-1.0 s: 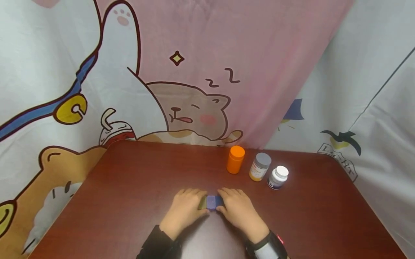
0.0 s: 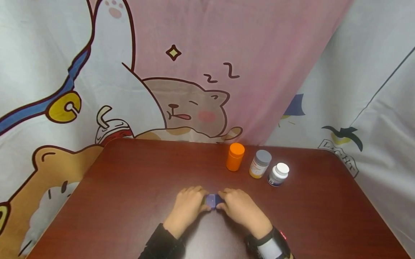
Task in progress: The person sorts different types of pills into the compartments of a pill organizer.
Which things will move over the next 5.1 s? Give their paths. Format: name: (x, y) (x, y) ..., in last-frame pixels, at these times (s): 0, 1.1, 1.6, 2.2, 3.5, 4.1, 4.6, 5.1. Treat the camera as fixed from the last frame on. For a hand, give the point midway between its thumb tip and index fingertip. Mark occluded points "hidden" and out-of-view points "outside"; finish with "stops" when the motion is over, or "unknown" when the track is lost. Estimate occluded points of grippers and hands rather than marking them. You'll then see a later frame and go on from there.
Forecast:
white pill bottle with dark label: (278, 176) (278, 176) (278, 176) (276, 177) (273, 184) (248, 202) (219, 228) (218, 229)
white bottle cap: (283, 168) (283, 168) (283, 168) (281, 170) (279, 177) (255, 197) (223, 224) (220, 225)
left hand: (208, 205) (208, 206) (208, 206) (209, 206) (210, 203) (210, 202) (223, 230) (224, 233)
right hand: (217, 202) (215, 184) (227, 184) (277, 171) (277, 179) (251, 201) (218, 229) (214, 231)

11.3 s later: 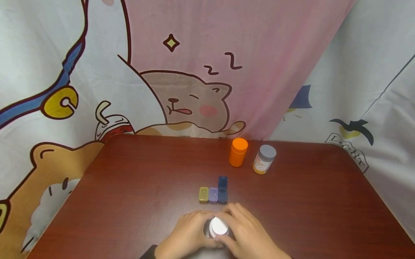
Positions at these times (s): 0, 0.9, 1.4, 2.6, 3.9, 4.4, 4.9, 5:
white bottle cap: (220, 225) (219, 225) (220, 225) (219, 225) (264, 211) (272, 223) (275, 223) (278, 221)
right hand: (213, 231) (212, 228) (211, 230) (215, 227) (263, 216) (271, 227) (277, 230) (279, 229)

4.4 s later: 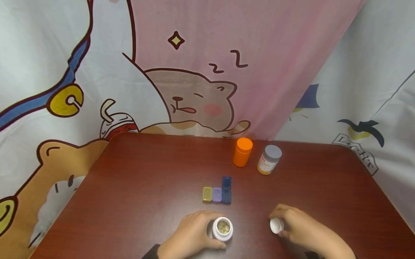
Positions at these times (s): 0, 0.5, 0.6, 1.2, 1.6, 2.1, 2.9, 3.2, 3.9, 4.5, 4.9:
white pill bottle with dark label: (222, 230) (222, 230) (222, 230) (224, 232) (224, 232) (225, 233) (237, 189) (238, 190) (236, 191) (233, 192) (232, 193)
left hand: (227, 240) (227, 240) (226, 240) (225, 236) (206, 205) (218, 196) (211, 197) stops
right hand: (276, 230) (282, 232) (283, 231) (260, 225) (238, 228) (223, 237) (235, 191) (236, 191) (238, 193) (235, 193) (233, 193)

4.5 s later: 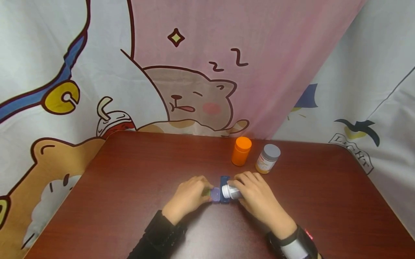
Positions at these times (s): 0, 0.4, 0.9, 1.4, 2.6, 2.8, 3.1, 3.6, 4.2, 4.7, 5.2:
white pill bottle with dark label: (233, 191) (231, 192) (233, 190) (237, 189) (222, 218) stops
left hand: (212, 197) (212, 197) (212, 197) (212, 197) (212, 196) (212, 196) (213, 194) (209, 186) (207, 209) (224, 221) (225, 219)
right hand: (235, 192) (233, 192) (235, 191) (237, 192) (218, 223) (219, 223) (221, 223) (220, 220) (252, 219) (274, 226) (279, 227)

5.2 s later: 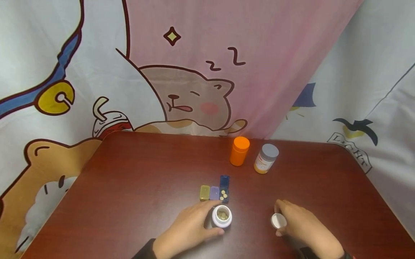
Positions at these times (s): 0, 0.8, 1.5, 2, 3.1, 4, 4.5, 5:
white bottle cap: (278, 221) (251, 209) (233, 215) (225, 214) stops
right hand: (277, 228) (249, 212) (225, 216) (219, 218) (217, 218) (220, 220) stops

